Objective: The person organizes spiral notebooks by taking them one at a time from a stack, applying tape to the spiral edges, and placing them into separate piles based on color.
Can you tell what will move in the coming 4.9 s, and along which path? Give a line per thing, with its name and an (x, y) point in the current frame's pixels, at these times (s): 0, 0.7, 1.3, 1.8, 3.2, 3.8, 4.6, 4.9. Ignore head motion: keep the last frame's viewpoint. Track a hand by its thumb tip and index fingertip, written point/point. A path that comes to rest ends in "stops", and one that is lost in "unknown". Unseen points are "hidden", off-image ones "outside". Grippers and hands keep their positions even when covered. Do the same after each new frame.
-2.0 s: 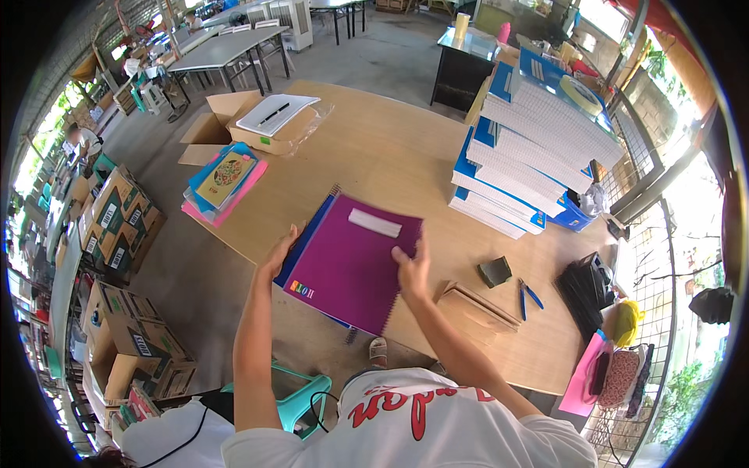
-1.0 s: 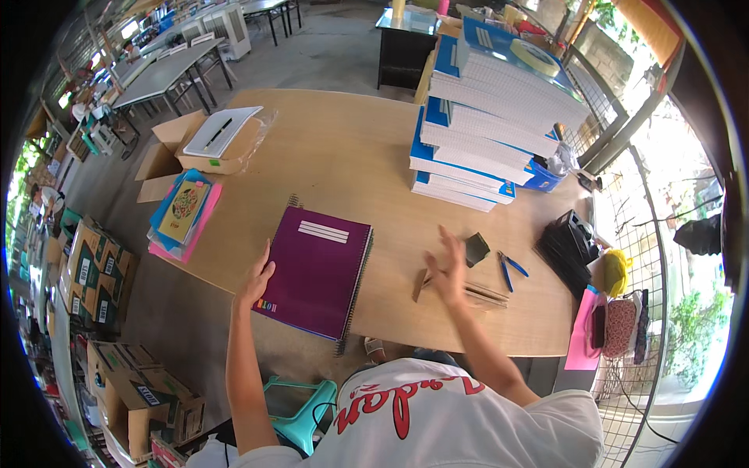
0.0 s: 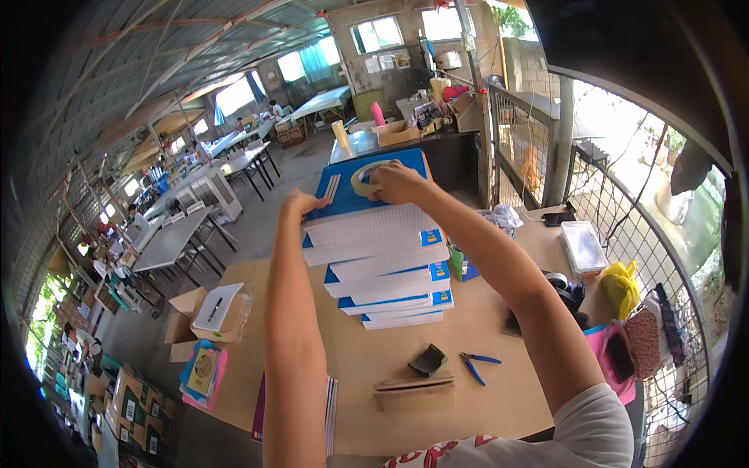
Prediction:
blue notebook: (365, 187) (253, 236) (346, 382) (408, 385) stops
dark green rubber pad: (427, 359) (427, 359) (427, 359) (427, 359) (427, 359) (427, 359) (473, 370) (467, 369)
black spiral binding coil: hidden hidden hidden hidden (501, 359) (492, 378) (490, 391) (492, 382)
left hand: (330, 201)/(308, 208) (198, 289)/(174, 272) (335, 391)/(324, 379) (367, 401)/(349, 384) (455, 383)/(455, 378) (454, 386)/(454, 380) (444, 395)/(440, 388) (447, 397)/(440, 384)
right hand: (373, 198)/(372, 183) (362, 267)/(406, 168) (390, 379)/(391, 370) (442, 395)/(439, 381) (474, 377)/(470, 374) (466, 387)/(465, 379) (472, 379)/(462, 376) (471, 376)/(463, 367)

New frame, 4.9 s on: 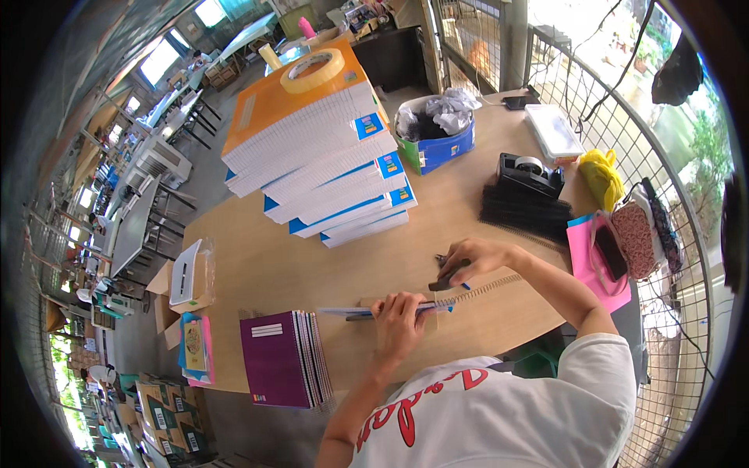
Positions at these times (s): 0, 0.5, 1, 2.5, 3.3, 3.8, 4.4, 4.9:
blue notebook: (380, 310) (378, 310) (385, 312) (387, 311) (383, 311) (388, 310) (389, 311) (272, 299)
dark green rubber pad: (448, 277) (432, 282) (419, 287) (375, 277) stops
blue-handled cutting pliers: (442, 261) (442, 261) (442, 261) (442, 261) (446, 264) (323, 274) (340, 289) (463, 256)
black spiral binding coil: (480, 290) (470, 297) (460, 301) (429, 311) (410, 310) (419, 303) (415, 295) (302, 241)
left hand: (432, 313)/(421, 300) (434, 309)/(406, 284) (386, 312)/(342, 305) (365, 303)/(342, 288) (349, 309)/(340, 298) (353, 299)/(338, 282) (353, 296)/(328, 276) (243, 322)/(244, 317)
right hand: (455, 286)/(444, 275) (439, 290)/(428, 280) (419, 290)/(409, 287) (380, 286)/(374, 283) (448, 274)/(451, 247) (347, 286)/(334, 282) (366, 285)/(359, 272) (467, 266)/(464, 248)

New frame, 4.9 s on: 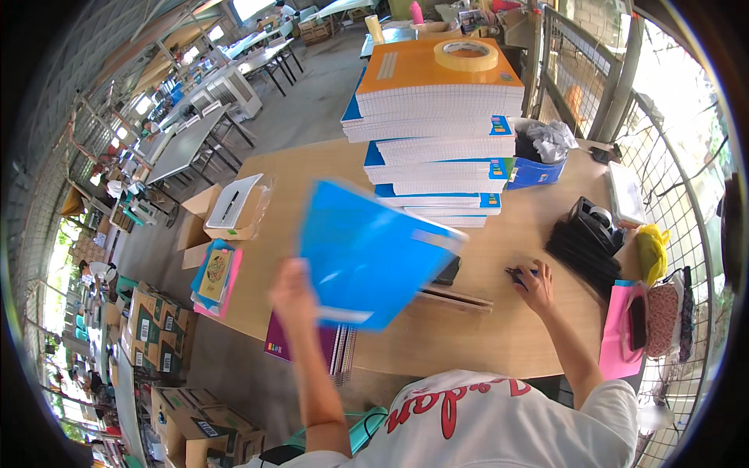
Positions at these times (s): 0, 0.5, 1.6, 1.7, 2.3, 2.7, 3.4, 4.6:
blue notebook: (369, 254) (307, 317) stops
orange notebook: (433, 64) (433, 64) (426, 66) (426, 64) (424, 59) (420, 55) (402, 7) (409, 277)
roll of masking tape: (466, 54) (466, 54) (476, 39) (479, 35) (566, 51) (555, 56) (475, 52) (466, 63)
black spiral binding coil: (392, 208) (340, 326) hidden hidden hidden hidden hidden (341, 326)
left hand: (300, 270)/(302, 265) (275, 307)/(269, 298) (365, 71)/(352, 61) (376, 65)/(365, 51) (482, 102)/(503, 76) (476, 95)/(492, 74) (370, 19)/(369, 15) (380, 286)/(377, 276)
right hand: (517, 286)/(521, 268) (519, 287)/(526, 267) (480, 50)/(480, 40) (485, 44)/(485, 34) (574, 60)/(574, 50) (564, 69)/(563, 56) (488, 68)/(479, 51) (457, 292)/(452, 282)

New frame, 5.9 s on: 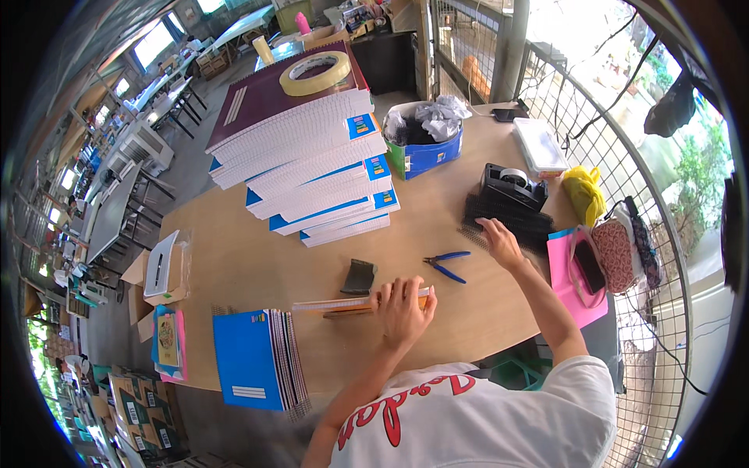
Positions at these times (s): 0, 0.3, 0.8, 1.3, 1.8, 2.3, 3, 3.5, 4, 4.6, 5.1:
orange notebook: (360, 304) (360, 304) (360, 307) (359, 308) (362, 313) (354, 313) (358, 313) (380, 317) (366, 318) (360, 316) (379, 320)
dark green rubber pad: (359, 276) (359, 276) (359, 276) (359, 276) (357, 278) (453, 291) (431, 304) (422, 288) (402, 294) (411, 291) (400, 302)
black spiral binding coil: (491, 243) (461, 273) (453, 274) (466, 286) (461, 318) (466, 315) (464, 326) (447, 315) (436, 327) (430, 324) (423, 331)
left hand: (431, 290)/(421, 281) (420, 300)/(419, 295) (420, 299)/(418, 295) (417, 300)/(416, 297) (436, 321)/(431, 313) (413, 320)/(408, 315) (416, 322)/(402, 294) (400, 317)/(383, 301) (386, 322)/(367, 307) (373, 314)/(343, 305) (370, 316)/(340, 307)
right hand: (483, 236)/(479, 226) (452, 278)/(439, 268) (442, 291)/(437, 287) (431, 303)/(429, 288) (367, 296)/(355, 273) (458, 311)/(437, 302) (450, 303)/(429, 297) (434, 303)/(422, 291) (418, 283)/(412, 290) (416, 298)/(398, 293) (406, 307)/(395, 302)

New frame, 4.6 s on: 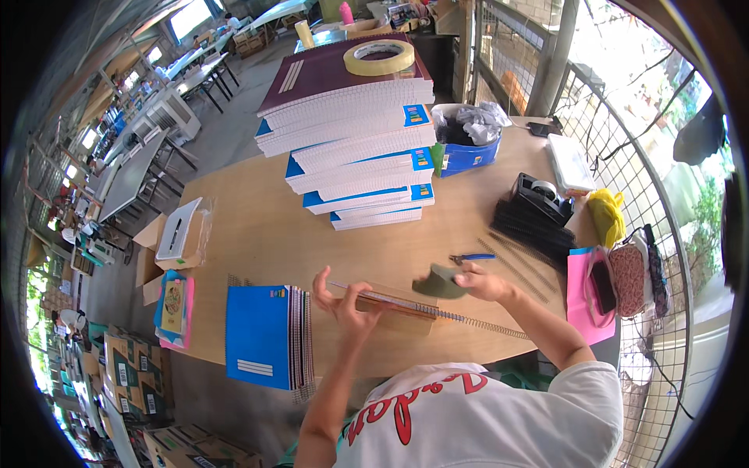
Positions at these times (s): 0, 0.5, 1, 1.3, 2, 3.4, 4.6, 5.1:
orange notebook: (386, 302) (402, 308) (398, 307) (398, 305) (385, 301) (393, 302) (401, 305) (395, 305)
dark green rubber pad: (440, 282) (428, 292) (416, 281) (400, 282) (377, 275) (390, 248) stops
blue-handled cutting pliers: (470, 259) (470, 259) (470, 259) (470, 259) (470, 259) (461, 248) (325, 258) (379, 233)
black spiral binding coil: (454, 317) (444, 323) (447, 315) (436, 316) (419, 306) (414, 304) (413, 300) (405, 294)
left hand: (399, 301)/(371, 288) (395, 303)/(365, 291) (395, 305)/(366, 291) (396, 305)/(367, 289) (354, 287)/(340, 277) (352, 289)/(351, 281) (358, 286)/(352, 277) (347, 286)/(347, 282)
right hand: (444, 290)/(425, 283) (434, 297)/(422, 293) (413, 297)/(402, 285) (400, 298)/(389, 290) (377, 289)/(367, 278) (464, 261)/(465, 241) (354, 268)/(350, 266) (397, 248)/(392, 234)

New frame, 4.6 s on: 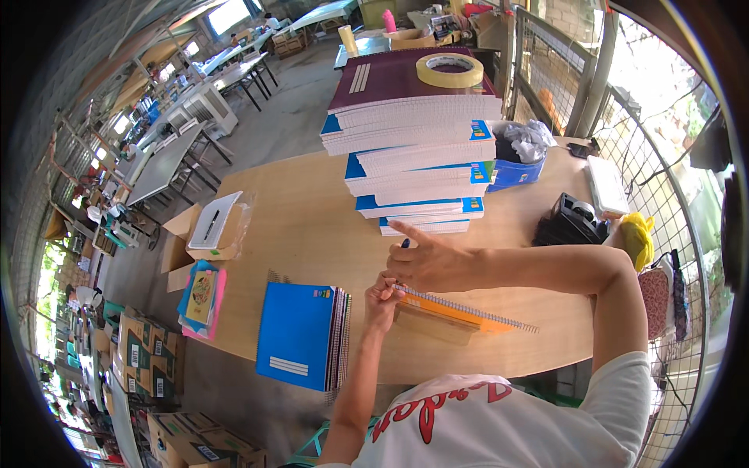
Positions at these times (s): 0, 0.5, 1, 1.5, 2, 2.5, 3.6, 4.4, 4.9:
orange notebook: (454, 312) (451, 311) (292, 346) (234, 313) (290, 331) (295, 331) (305, 326) stops
purple unbound notebook: (407, 77) (407, 77) (407, 77) (407, 77) (407, 77) (407, 77) (274, 63) (386, 286) (436, 311)
blue-handled cutting pliers: (401, 260) (447, 240) (498, 282) (500, 283) (499, 284) (501, 282) (510, 282) stops
black spiral binding coil: (466, 309) (462, 301) (325, 331) (250, 334) (323, 338) (331, 337) stops
left hand: (407, 292)/(402, 282) (398, 291)/(397, 287) (288, 254)/(285, 258) (215, 234)/(217, 241) (329, 286)/(328, 282) (335, 281)/(335, 278) (213, 120)/(177, 116) (363, 284)/(351, 266) (396, 310)/(392, 295)
right hand: (413, 273)/(408, 271) (451, 257)/(447, 243) (500, 290)/(500, 274) (503, 291)/(503, 274) (501, 294)/(502, 275) (502, 295)/(505, 273) (433, 87)/(430, 64) (441, 299)/(427, 283) (472, 325)/(468, 304)

